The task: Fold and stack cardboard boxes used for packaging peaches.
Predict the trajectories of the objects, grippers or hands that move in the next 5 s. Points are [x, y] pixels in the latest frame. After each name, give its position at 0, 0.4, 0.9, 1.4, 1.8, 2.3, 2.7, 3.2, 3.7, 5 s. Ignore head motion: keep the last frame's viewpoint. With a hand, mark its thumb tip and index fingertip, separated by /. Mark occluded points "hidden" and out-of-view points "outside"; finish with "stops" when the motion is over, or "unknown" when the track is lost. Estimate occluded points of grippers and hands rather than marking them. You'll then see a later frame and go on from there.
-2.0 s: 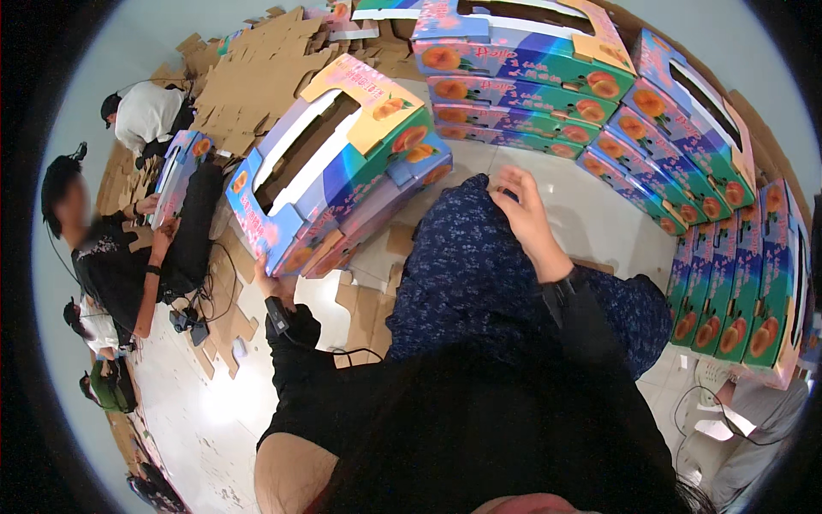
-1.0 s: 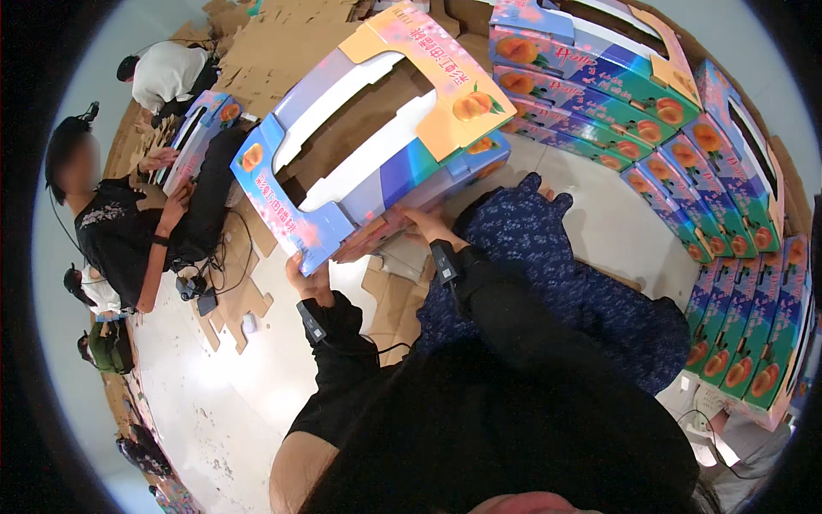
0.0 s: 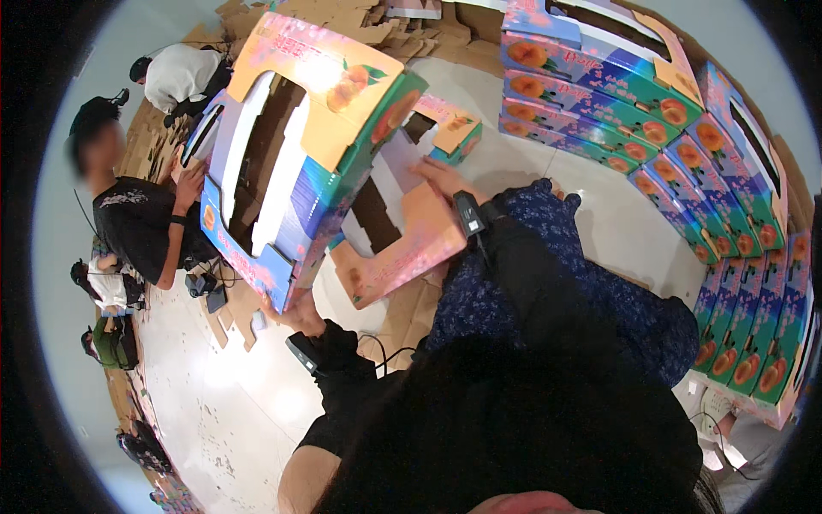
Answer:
colorful peach box: [306, 161] [302, 162] [301, 157] [291, 154] [302, 158] [365, 136] [384, 139] [379, 142] [385, 137] [412, 135]
colorful peach box: [385, 218] [398, 200] [403, 192] [393, 167] [397, 161] [424, 189] [424, 189] [424, 189] [424, 189] [441, 162]
left hand: [264, 299]/[261, 276] [267, 303]/[268, 271] [284, 290]/[262, 273] [265, 292]/[266, 255] [268, 296]/[273, 261] [280, 239]/[289, 221] [290, 232]/[298, 221] [291, 238]/[302, 220] [304, 231]/[316, 214] [420, 219]/[429, 218]
right hand: [410, 170]/[417, 160] [468, 145]/[471, 143] [387, 269]/[386, 267] [439, 196]/[450, 187] [474, 106]/[484, 108] [473, 152]/[490, 150] [472, 131]/[479, 120] [462, 128]/[481, 115] [473, 121]/[480, 120] [467, 130]/[451, 148]

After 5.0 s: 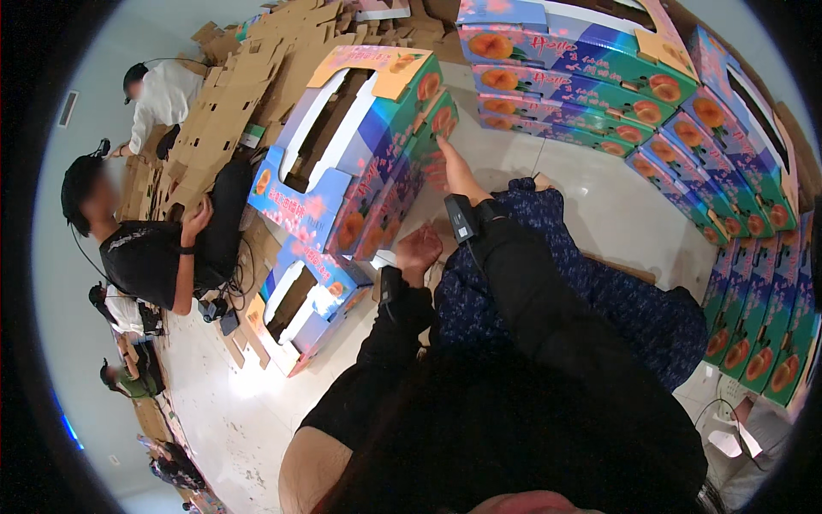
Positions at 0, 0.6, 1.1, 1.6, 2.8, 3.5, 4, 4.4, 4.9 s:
colorful peach box: [405, 180] [402, 178] [424, 201] [417, 202] [423, 190] [418, 204] stops
colorful peach box: [301, 302] [301, 302] [301, 302] [301, 302] [301, 302] [301, 302] [293, 308] [283, 294] [192, 338]
left hand: [410, 227]/[418, 226] [396, 215]/[397, 219] [390, 268]/[394, 264] [373, 276]/[350, 271] [374, 269]/[343, 258] [371, 266]/[336, 257] [354, 302]/[305, 281] [331, 295]/[285, 285] [267, 314]/[189, 323]
right hand: [439, 135]/[428, 154] [433, 146]/[428, 164] [453, 139]/[451, 149] [426, 151]/[459, 144] [447, 144]/[450, 137] [430, 151]/[424, 146] [466, 139]/[462, 152] [463, 138]/[462, 151] [458, 133]/[446, 143]

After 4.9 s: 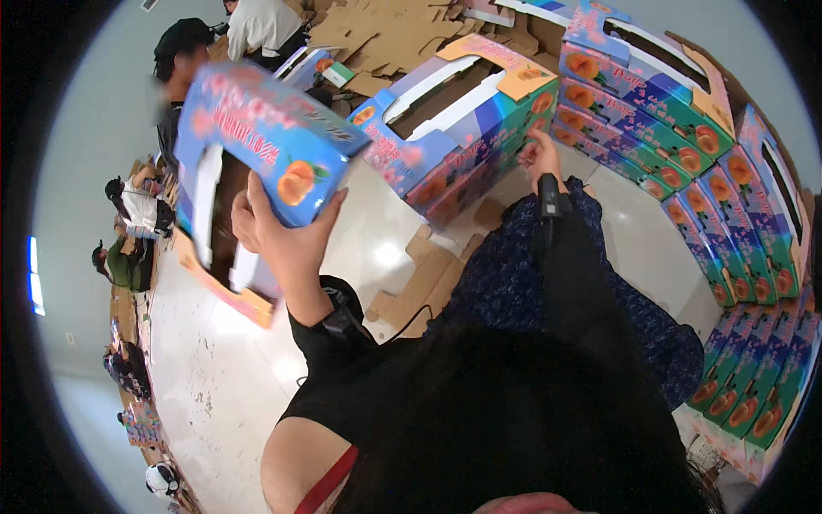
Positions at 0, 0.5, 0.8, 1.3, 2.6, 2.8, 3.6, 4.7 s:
colorful peach box: [257, 180] [582, 145] [637, 224] [637, 253] [464, 82] [441, 94] [448, 84] [448, 84]
left hand: [335, 198]/[256, 171] [493, 293]/[533, 278] [513, 283]/[548, 313] [500, 274]/[534, 309] [372, 207]/[369, 180] [362, 206]/[373, 190] [401, 184]/[344, 175] [544, 219]/[533, 180]
right hand: [539, 129]/[525, 134] [769, 208]/[707, 151] [725, 177]/[720, 143] [740, 218]/[719, 200] [627, 88]/[611, 78] [572, 65]/[572, 65] [611, 210]/[621, 180] [671, 304]/[680, 286]

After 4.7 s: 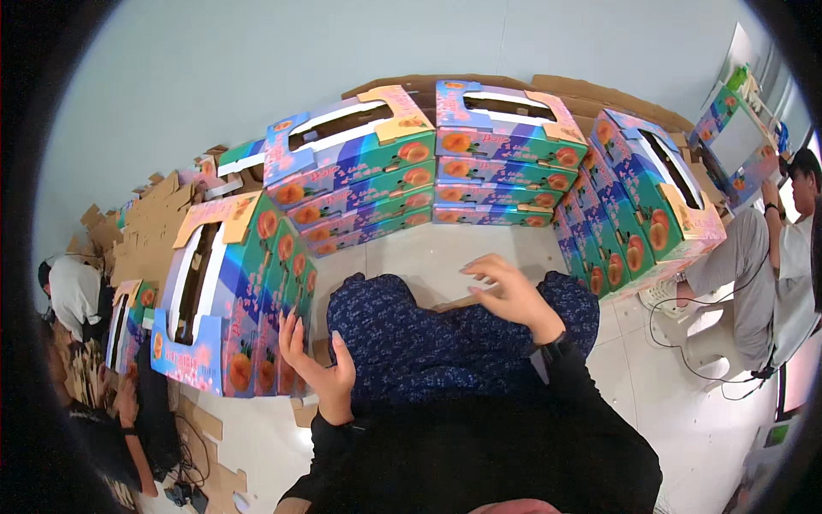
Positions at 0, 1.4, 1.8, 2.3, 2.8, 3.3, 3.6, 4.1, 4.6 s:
left hand: [332, 337]/[297, 323] [429, 321]/[407, 323] [441, 330]/[429, 327] [449, 339]/[447, 337] [446, 352]/[445, 353] [462, 365]/[459, 361] [467, 370]/[463, 366] [467, 377]/[461, 372] [453, 358]/[447, 355]
right hand: [476, 290]/[469, 273] [449, 302]/[455, 299] [445, 310]/[453, 308] [455, 318]/[458, 317] [470, 325]/[470, 325] [479, 330]/[481, 332] [485, 331]/[487, 331] [482, 333]/[483, 332] [472, 327]/[471, 326]

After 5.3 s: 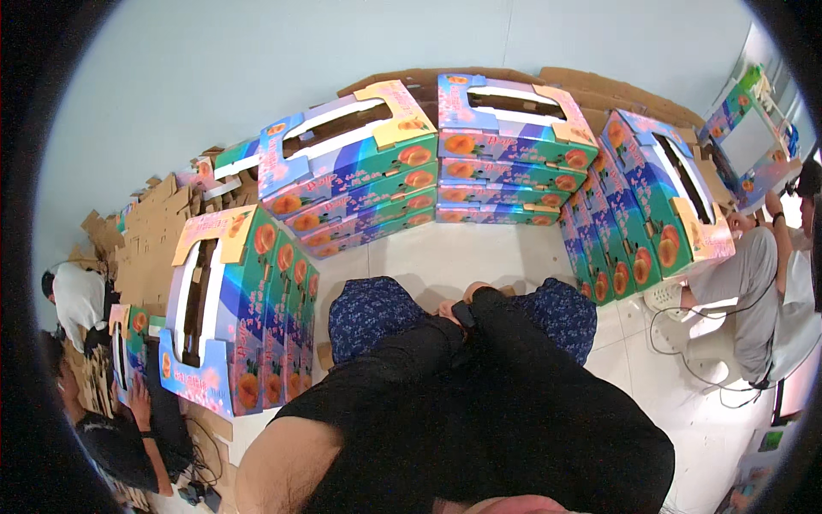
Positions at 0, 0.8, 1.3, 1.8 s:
right hand: [483, 305]/[490, 304] [473, 321]/[473, 321] [472, 325]/[476, 326] [467, 321]/[474, 316]

